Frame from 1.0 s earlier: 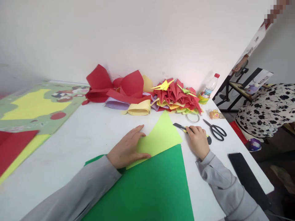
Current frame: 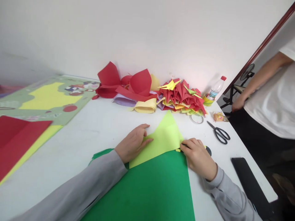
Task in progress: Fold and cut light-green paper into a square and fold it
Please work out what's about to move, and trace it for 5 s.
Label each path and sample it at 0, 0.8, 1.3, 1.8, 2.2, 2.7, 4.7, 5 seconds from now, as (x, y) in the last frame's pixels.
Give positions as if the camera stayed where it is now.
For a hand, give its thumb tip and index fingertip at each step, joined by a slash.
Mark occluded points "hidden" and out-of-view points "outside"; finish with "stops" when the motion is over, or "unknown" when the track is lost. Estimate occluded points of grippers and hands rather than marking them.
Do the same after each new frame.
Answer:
black and yellow utility knife: (185, 148) (160, 164) (158, 164) (166, 158) (207, 131) (209, 133) (212, 138) (212, 138)
light-green rectangular paper strip: hidden hidden hidden hidden hidden hidden (12, 153) (58, 129)
left hand: (151, 138)/(145, 138) (153, 139)/(151, 135) (154, 141)/(151, 135) (153, 139)/(152, 132) (156, 148)/(146, 135) (147, 136)/(142, 139) (1, 185)/(36, 173) unknown
right hand: (187, 153)/(178, 148) (168, 172)/(152, 161) (166, 169)/(151, 161) (174, 163)/(160, 155) (208, 133)/(206, 126) (209, 134)/(209, 128) (179, 142)/(179, 137) (180, 140)/(180, 137)

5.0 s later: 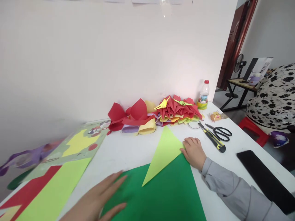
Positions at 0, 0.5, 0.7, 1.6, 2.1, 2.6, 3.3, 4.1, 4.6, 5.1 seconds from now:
light-green paper folded into a triangle: (165, 152) (169, 147) (168, 147) (169, 149) (165, 155) (169, 164) (171, 162) (167, 167) (171, 167) (172, 163)
right hand: (181, 148)/(182, 145) (188, 147)/(184, 147) (188, 148)/(183, 146) (194, 149)/(184, 148) (194, 148)/(184, 148) (192, 148)/(184, 147) (191, 149)/(183, 147) (177, 155)/(178, 161) (178, 151)/(180, 160) (181, 149)/(182, 156)

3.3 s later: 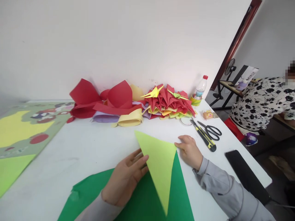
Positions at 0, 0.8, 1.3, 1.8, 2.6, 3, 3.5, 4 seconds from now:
light-green paper folded into a triangle: (159, 161) (155, 169) (159, 169) (162, 165) (163, 161) (166, 206) (163, 201) (159, 197)
left hand: (152, 154)/(150, 146) (136, 149)/(136, 146) (126, 147)/(120, 156) (127, 155)/(121, 163) (114, 144)/(114, 151) (160, 194)/(158, 190) (161, 172)/(156, 186) (159, 166)/(157, 178)
right hand: (182, 147)/(173, 145) (170, 156)/(169, 161) (171, 151)/(171, 160) (174, 149)/(173, 156) (173, 148)/(174, 155) (160, 189)/(172, 189) (164, 180)/(171, 181) (166, 182)/(180, 176)

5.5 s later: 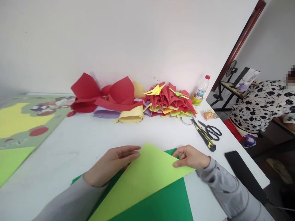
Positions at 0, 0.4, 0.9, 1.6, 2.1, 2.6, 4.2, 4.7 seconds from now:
black scissors: (210, 131) (210, 131) (210, 131) (210, 131) (210, 130) (196, 138) (173, 156) (170, 159)
light-green paper folded into a triangle: (145, 176) (149, 172) (146, 174) (146, 172) (146, 172) (145, 173) (153, 189) (148, 193)
left hand: (143, 153)/(142, 151) (145, 163)/(150, 155) (156, 163)/(156, 148) (155, 163)/(160, 149) (154, 158)/(153, 147) (147, 160)/(144, 146) unknown
right hand: (172, 168)/(174, 161) (169, 172)/(170, 162) (168, 177)/(166, 167) (190, 135)/(188, 136) (212, 134)/(212, 132) (190, 140)/(192, 139) (159, 168)/(169, 159) (153, 176)/(166, 163)

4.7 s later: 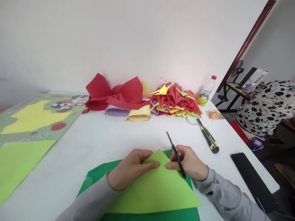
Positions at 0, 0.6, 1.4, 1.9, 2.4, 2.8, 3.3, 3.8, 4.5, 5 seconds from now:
black scissors: (177, 157) (177, 160) (180, 151) (183, 149) (187, 146) (181, 159) (182, 162) stops
light-green paper folded into a triangle: (157, 189) (153, 191) (149, 182) (138, 173) (137, 171) (134, 171) (134, 168) (135, 168) (136, 169) (137, 169)
left hand: (163, 163)/(157, 167) (165, 163)/(161, 167) (159, 154)/(156, 157) (148, 145)/(144, 150) (146, 144)/(143, 148) (142, 146)/(140, 150) (141, 147)/(138, 147) (142, 148)/(138, 149) stops
right hand: (162, 172)/(173, 161) (160, 174)/(173, 162) (167, 168)/(176, 158) (171, 164)/(179, 154) (179, 149)/(182, 151) (171, 171)/(184, 159) (169, 179)/(183, 162) (168, 180)/(185, 165) stops

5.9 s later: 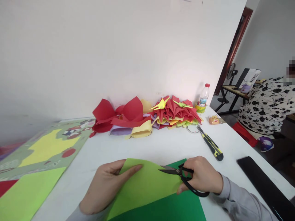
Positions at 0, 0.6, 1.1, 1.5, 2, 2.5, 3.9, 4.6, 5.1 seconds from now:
black scissors: (184, 176) (184, 175) (184, 175) (184, 175) (183, 176) (184, 176) (185, 180) (181, 181) (181, 181)
light-green paper folded into a triangle: (142, 187) (141, 188) (141, 188) (142, 188) (145, 189) (145, 189) (147, 197) (138, 196) (134, 194)
left hand: (145, 164)/(141, 168) (145, 164)/(142, 168) (145, 164)/(142, 168) (145, 165)/(143, 168) (149, 166)/(146, 170) (150, 167)/(147, 170) (148, 168)/(148, 172) (140, 166)/(141, 169) (134, 165)/(135, 166)
right hand: (172, 197)/(191, 179) (172, 197)/(192, 178) (171, 198)/(192, 179) (173, 198)/(192, 179) (172, 196)/(190, 179) (173, 196)/(193, 180) (175, 187)/(193, 188) (183, 193)/(189, 196) (179, 187)/(179, 198)

